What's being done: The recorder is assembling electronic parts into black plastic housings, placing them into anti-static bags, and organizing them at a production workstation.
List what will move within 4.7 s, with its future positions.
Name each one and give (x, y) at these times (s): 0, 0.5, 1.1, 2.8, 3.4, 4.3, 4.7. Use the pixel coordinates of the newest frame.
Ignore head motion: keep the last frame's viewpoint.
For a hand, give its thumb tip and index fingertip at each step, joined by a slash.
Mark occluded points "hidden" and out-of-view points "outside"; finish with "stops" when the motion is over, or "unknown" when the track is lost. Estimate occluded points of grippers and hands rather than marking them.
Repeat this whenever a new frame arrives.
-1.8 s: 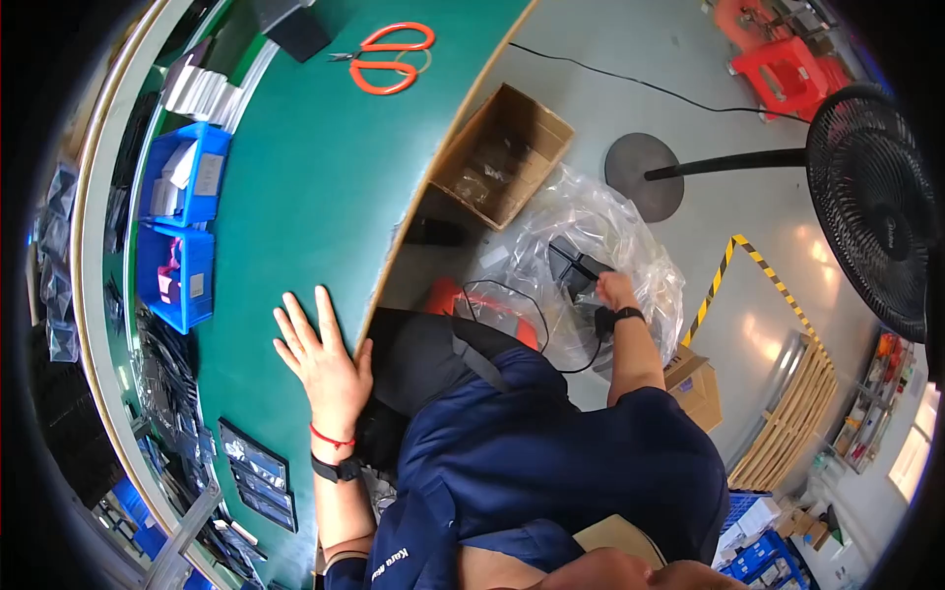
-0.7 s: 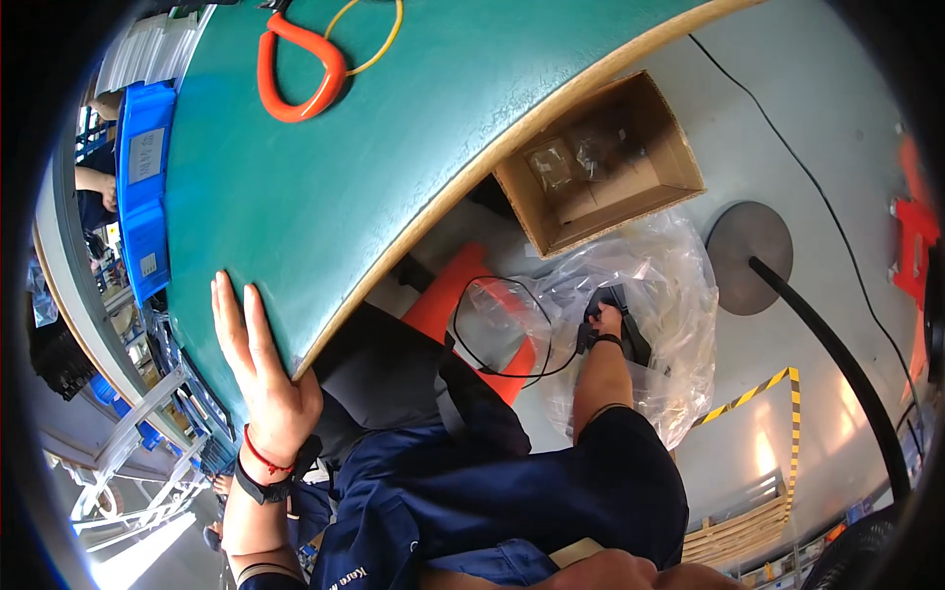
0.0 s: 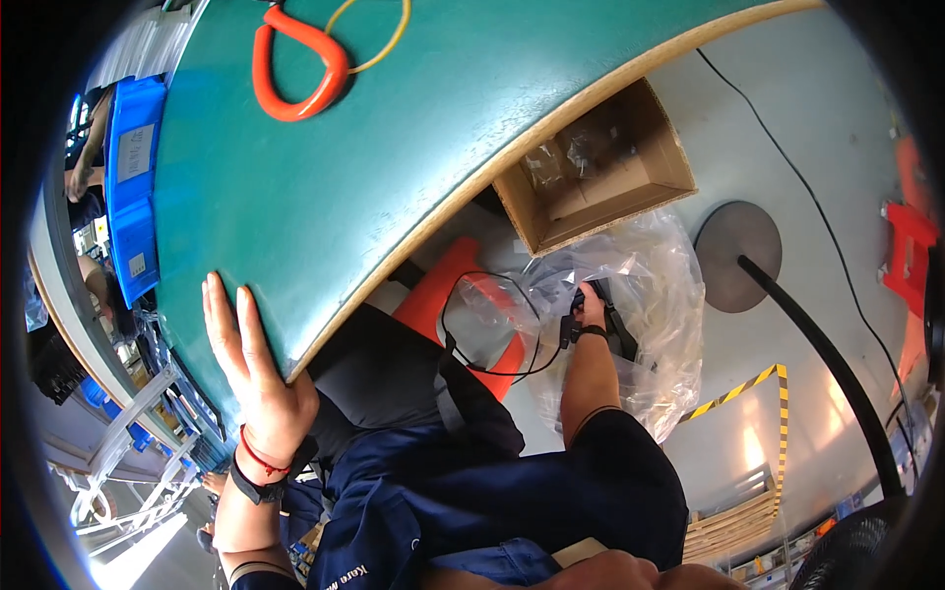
yellow rubber band: (369, 29) (369, 29) hidden (532, 57) hidden hidden hidden
stack of black plastic trays: (594, 302) (577, 373) (111, 398) hidden hidden (92, 466) (146, 387)
left hand: (264, 364)/(238, 286) (327, 326)/(305, 249) (269, 368)/(186, 265) (247, 346)/(196, 346) (283, 318)/(246, 315) (212, 313)/(231, 308) (199, 358)/(178, 349)
right hand: (579, 282)/(587, 295) (622, 316)/(661, 316) (359, 166)/(426, 137) (570, 93)/(577, 79) (653, 149)/(700, 128) outside (208, 272)/(200, 224)

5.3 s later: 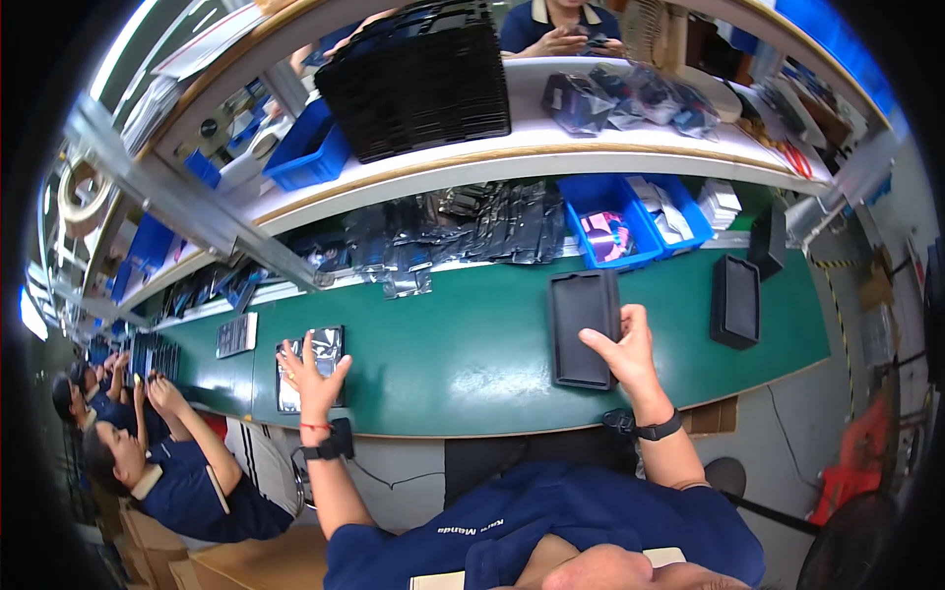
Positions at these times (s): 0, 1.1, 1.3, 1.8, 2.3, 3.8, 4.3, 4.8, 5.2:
stack of black plastic trays: (585, 327) (562, 341) (537, 358) (575, 345) (615, 344) (668, 342) (694, 340) (666, 349) hidden
black plastic tray: hidden hidden hidden (460, 347) (477, 361) stops
black plastic tray: hidden hidden hidden hidden (517, 356) (437, 363) stops
black plastic tray: hidden hidden hidden hidden hidden (616, 348) (555, 348) stops
black plastic tray: hidden hidden hidden hidden hidden hidden (671, 352) (634, 339) (634, 339)
left hand: (349, 361)/(317, 337) (448, 338)/(428, 337) (531, 349)/(523, 358) (508, 347)/(490, 347) (536, 344)/(522, 356) (639, 348)/(622, 356) (667, 354)/(652, 365) (665, 347)/(645, 358) (665, 329)/(644, 342)
right hand: (583, 333)/(615, 318) (576, 330)/(584, 342) (549, 347)/(559, 356) (588, 334)/(596, 345) (634, 329)/(638, 342) (690, 334)/(686, 345) (717, 326)/(711, 335) (686, 340)/(682, 349) (719, 331)/(714, 339)

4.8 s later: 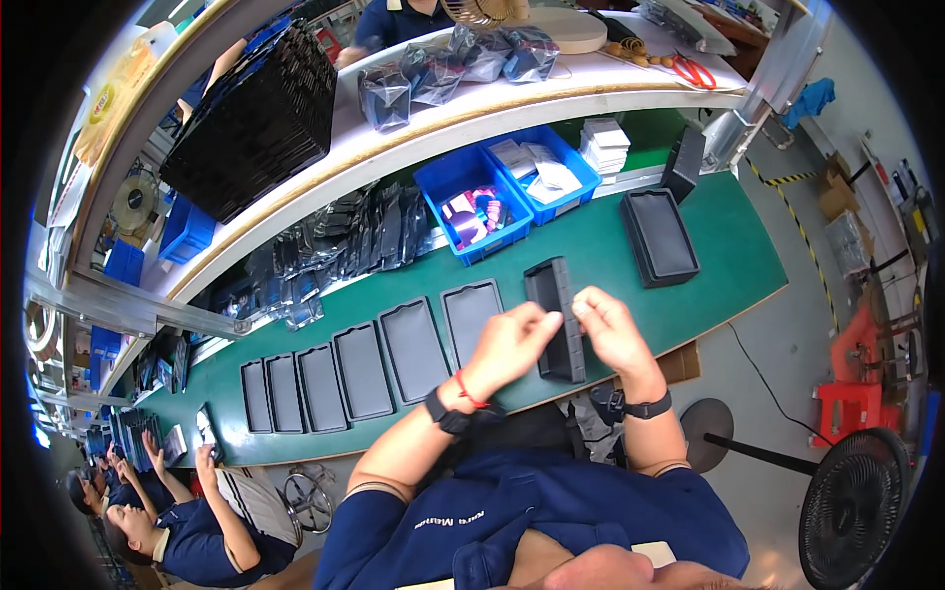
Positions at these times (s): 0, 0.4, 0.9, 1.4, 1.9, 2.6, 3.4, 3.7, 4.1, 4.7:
second stack of black plastic trays: (660, 236) (660, 236) (662, 229) (631, 240) (618, 243) (612, 273) (572, 278) (579, 279) (589, 287) (582, 279)
black plastic tray: hidden (521, 305) (433, 326) stops
black plastic tray: hidden (591, 302) (486, 309) stops
black plastic tray: hidden hidden hidden hidden hidden (643, 271) (539, 308) stops
black plastic tray: hidden hidden hidden hidden hidden hidden hidden (610, 269) (603, 295) (603, 295)
left hand: (552, 318)/(535, 333) (554, 296)/(534, 314) (592, 306)/(573, 310) (656, 260)/(638, 269) (638, 268)/(632, 267) (627, 288)/(623, 271) (590, 296)/(581, 288) (598, 297)/(584, 295) (604, 302)/(592, 310) (591, 290)/(582, 303)
right hand: (576, 304)/(575, 314) (626, 280)/(623, 291) (687, 242)/(695, 243) (661, 262)/(668, 259) (695, 216)/(696, 220) (678, 276)/(673, 284) (636, 248)/(636, 241) (639, 276)/(644, 287) (627, 289)/(629, 293) (707, 279)/(707, 286)

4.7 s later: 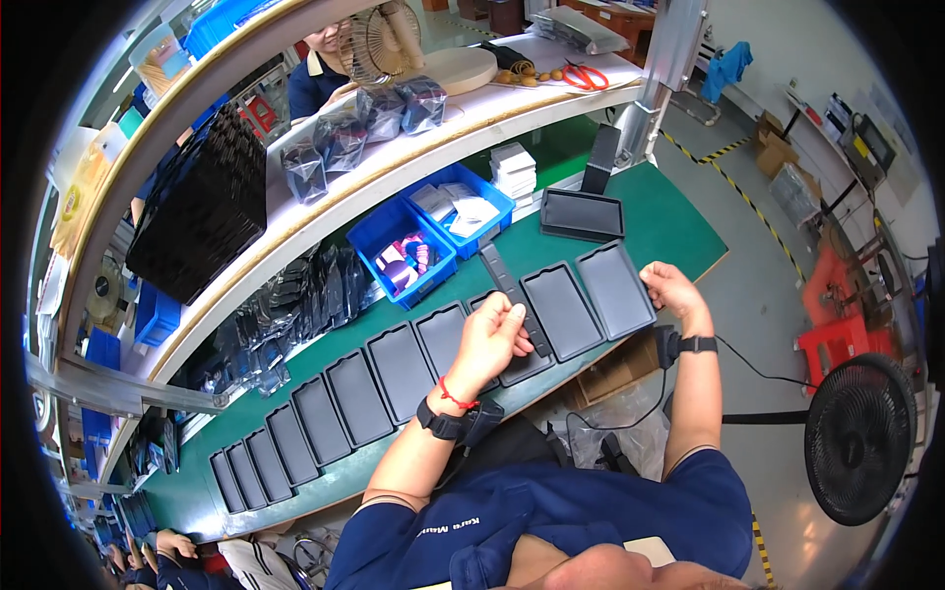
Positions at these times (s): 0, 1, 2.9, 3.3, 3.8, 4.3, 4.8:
black plastic tray: (616, 289) (596, 293) (596, 293) hidden hidden hidden hidden
black plastic tray: hidden (656, 278) hidden hidden (575, 297) (575, 297) hidden
bunch of purple printed cards: hidden hidden hidden hidden (414, 249) (370, 296) (279, 478)
left hand: (522, 308)/(516, 322) (542, 310)/(530, 328) (308, 438)/(281, 426) (229, 483)/(219, 495) (238, 487)/(224, 493) (294, 446)/(306, 425) (278, 481)/(283, 461)
right hand: (643, 271)/(645, 277) (675, 261)/(676, 265) (464, 256)/(458, 234) (430, 254)/(407, 232) (417, 262)/(400, 239) (363, 285)/(362, 276) (270, 463)/(253, 454)

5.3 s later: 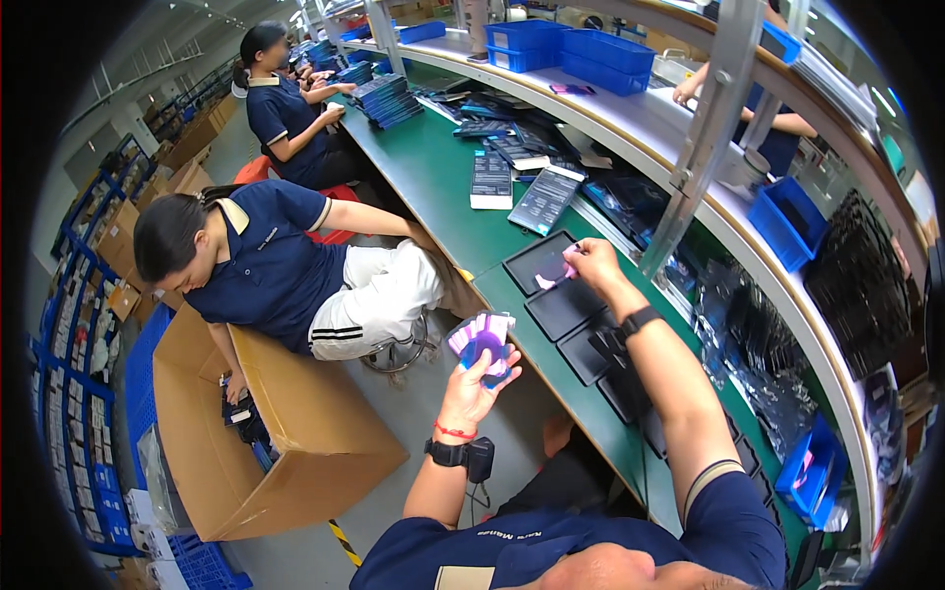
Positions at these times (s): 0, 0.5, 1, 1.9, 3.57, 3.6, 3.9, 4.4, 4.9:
bunch of purple printed cards: (483, 344) (526, 318) (499, 334) (561, 357) (700, 438) (701, 440) (728, 472) (743, 498) (762, 526)
left hand: (488, 353)/(500, 341) (524, 324)/(529, 313) (506, 340)/(501, 321) (566, 363)/(575, 353) (695, 457)/(701, 438) (695, 457)/(701, 438) (723, 486)/(726, 471) (737, 510)/(741, 499) (752, 538)/(757, 528)
right hand: (565, 256)/(566, 260) (548, 307)/(549, 299) (557, 307)/(569, 289) (651, 366)/(663, 351) (728, 464)/(745, 461) (733, 464)/(751, 463) (735, 482)/(742, 481) (746, 516)/(747, 523) (759, 543)/(758, 546)

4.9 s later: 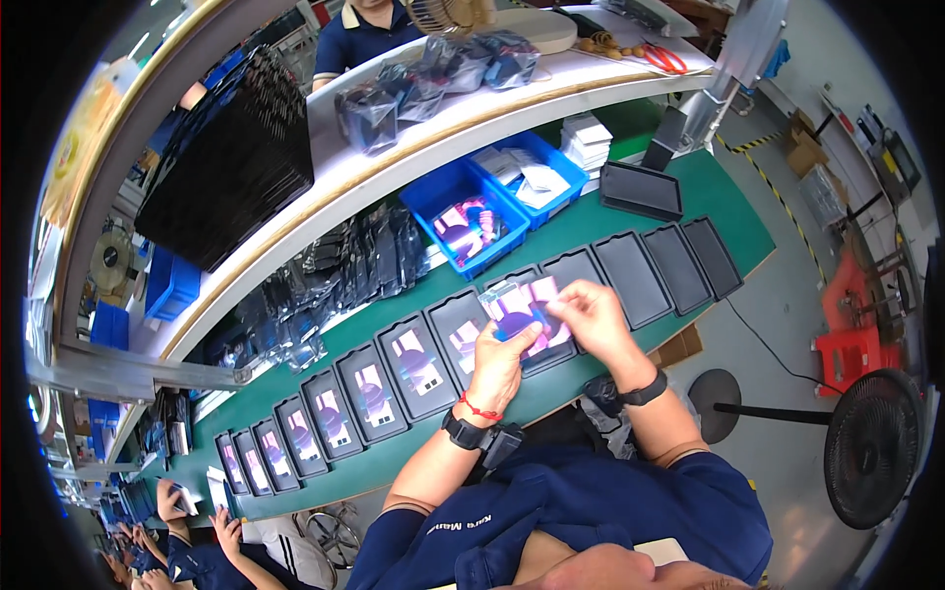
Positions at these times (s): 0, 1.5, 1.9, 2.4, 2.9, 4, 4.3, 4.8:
bunch of purple printed cards: (514, 313) (583, 291) (467, 213) (468, 222) (468, 222) (468, 222) (468, 222) hidden
purple printed card: hidden (658, 262) (678, 268) (678, 268) (678, 268) hidden hidden hidden
bunch of white packets: hidden hidden hidden (536, 182) hidden (273, 498) (272, 500) (282, 512)
left hand: (530, 326)/(522, 310) (591, 292)/(588, 279) (464, 222)/(430, 186) (476, 235)/(443, 196) (475, 290)/(479, 270) (275, 496)/(273, 475) (272, 499)/(272, 479) (282, 511)/(278, 511)
right hand: (552, 305)/(559, 304) (665, 266)/(669, 266) (716, 270)/(731, 255) (547, 194)/(565, 178) (513, 227)/(507, 215) (276, 473)/(275, 466) (279, 474)/(275, 468) (269, 461)/(264, 454)

